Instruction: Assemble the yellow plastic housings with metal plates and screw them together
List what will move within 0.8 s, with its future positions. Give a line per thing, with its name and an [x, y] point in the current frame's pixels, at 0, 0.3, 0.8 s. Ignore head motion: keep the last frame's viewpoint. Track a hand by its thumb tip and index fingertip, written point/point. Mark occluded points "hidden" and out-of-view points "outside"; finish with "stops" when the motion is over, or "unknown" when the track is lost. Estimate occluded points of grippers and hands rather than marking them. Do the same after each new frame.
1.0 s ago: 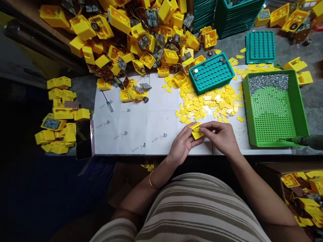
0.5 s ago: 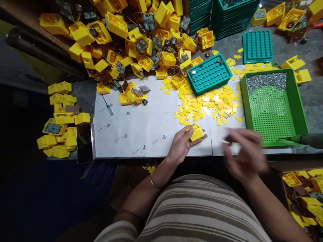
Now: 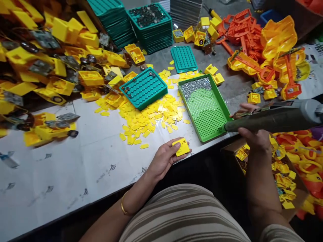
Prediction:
yellow plastic housing: [181, 147] [189, 143] [189, 142]
grey electric screwdriver: [278, 118] [278, 91] [249, 79]
left hand: [182, 143]/[183, 140] [190, 139]/[192, 138] [191, 137]/[192, 136]
right hand: [237, 128]/[236, 115] [237, 110]/[239, 93] [216, 91]/[215, 86]

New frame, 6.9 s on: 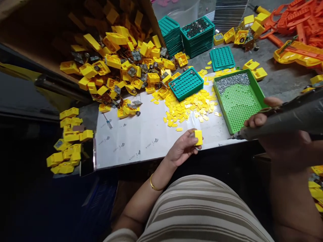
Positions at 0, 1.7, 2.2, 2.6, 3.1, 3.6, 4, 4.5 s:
yellow plastic housing: [198, 138] [218, 143] [218, 145] [219, 145] [217, 142] [213, 140] [216, 142] [219, 142]
grey electric screwdriver: hidden [277, 127] [273, 129] [270, 126] [275, 116] [258, 102] [276, 111] [284, 112]
small circuit board with metal plates: hidden [219, 143] [218, 145] [219, 145] [218, 142] [213, 139] [216, 141] [219, 141]
left hand: [198, 139]/[198, 132] [222, 142]/[222, 140] [220, 140]/[219, 140] [218, 136]/[221, 140] [212, 135]/[219, 135] [212, 133]/[216, 132] [215, 135]/[218, 134] [216, 135]/[221, 135]

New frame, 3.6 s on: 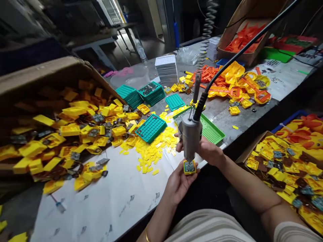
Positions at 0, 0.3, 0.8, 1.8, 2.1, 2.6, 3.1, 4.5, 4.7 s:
yellow plastic housing: [190, 168] [193, 169] [195, 168] [191, 167] [190, 166] [191, 166] [190, 165] [161, 165] [156, 171]
grey electric screwdriver: [190, 136] [200, 139] [204, 138] [206, 141] [206, 142] [204, 143] [203, 146] [196, 138] [196, 138]
small circuit board with metal plates: [189, 167] [193, 169] [194, 167] [191, 166] [189, 165] [191, 165] [192, 164] [167, 156] [167, 164]
left hand: [186, 162]/[190, 159] [189, 163]/[192, 160] [190, 163]/[195, 160] [184, 162]/[189, 159] [183, 162]/[187, 159] [184, 161]/[189, 158] [183, 161]/[188, 159] [153, 164]/[156, 156] [148, 171]/[153, 163]
right hand: [201, 145]/[182, 148] [211, 140]/[190, 144] [206, 160]/[193, 152] unknown

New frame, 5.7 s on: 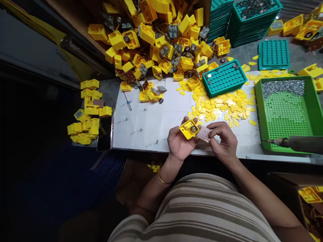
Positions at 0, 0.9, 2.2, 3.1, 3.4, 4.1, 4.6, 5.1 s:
yellow plastic housing: [189, 129] [185, 129] hidden [84, 126] stops
yellow plastic housing: [193, 83] [193, 83] [193, 83] [193, 83] [193, 83] [190, 85] [183, 100] [214, 141]
small circuit board with metal plates: [204, 134] [196, 134] hidden [84, 122] stops
left hand: [182, 126]/[187, 119] [175, 126]/[182, 119] unknown
right hand: [212, 136]/[211, 140] [199, 135]/[198, 134] [192, 140]/[194, 137] [213, 142]/[207, 140] [227, 143]/[223, 140] [221, 138]/[218, 136] [212, 117]/[205, 112] [227, 132]/[221, 126]

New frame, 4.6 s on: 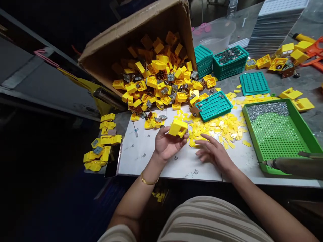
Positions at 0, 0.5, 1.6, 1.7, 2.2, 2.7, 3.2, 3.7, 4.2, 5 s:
yellow plastic housing: [178, 128] [210, 164] [217, 169] [216, 168] [211, 157] [213, 160] [210, 160] [209, 158] [209, 162] [209, 166]
brown circuit board with wired speaker: hidden [221, 151] [226, 159] [225, 159] [217, 147] [215, 148] [216, 153] [220, 151] [219, 153] [220, 159]
left hand: [172, 125]/[185, 128] [208, 172]/[214, 156] [221, 182]/[221, 163] [221, 182]/[221, 163] [218, 167]/[214, 151] [217, 170]/[216, 155] [216, 173]/[218, 151] [217, 171]/[217, 153] [217, 170]/[213, 158] [217, 165]/[215, 165]
right hand: [204, 142]/[200, 136] [222, 154]/[215, 149] [233, 160]/[229, 155] [233, 160]/[229, 156] [227, 159]/[226, 155] [222, 165]/[219, 161] [217, 168]/[213, 164] [214, 166]/[214, 166] [232, 163]/[227, 152] [224, 163]/[221, 158]

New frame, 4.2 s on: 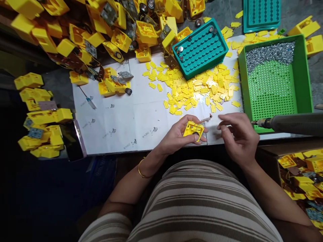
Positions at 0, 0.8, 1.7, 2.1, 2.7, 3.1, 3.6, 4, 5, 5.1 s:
yellow plastic housing: [194, 131] [194, 135] [201, 137] [201, 129] [200, 123] [203, 125] [204, 125] [206, 126] [208, 131] [209, 131]
brown circuit board with wired speaker: [206, 120] [206, 126] [211, 122] [214, 125] [204, 135] [205, 135] [207, 138] [211, 137] stops
left hand: [203, 139]/[198, 126] [203, 133]/[200, 132] [206, 134]/[208, 135] [205, 130]/[206, 124] [197, 121]/[202, 114] [200, 124]/[207, 117] [204, 125]/[209, 117] [207, 129]/[211, 118] [208, 142]/[215, 125] [208, 146]/[215, 125]
right hand: [220, 129]/[216, 118] [210, 129]/[207, 124] [210, 125]/[211, 113] [216, 126]/[213, 122] [212, 139]/[202, 135] [212, 138]/[203, 135] [211, 141]/[201, 136] [215, 141]/[206, 136] [219, 141]/[211, 138] [219, 142]/[211, 141]

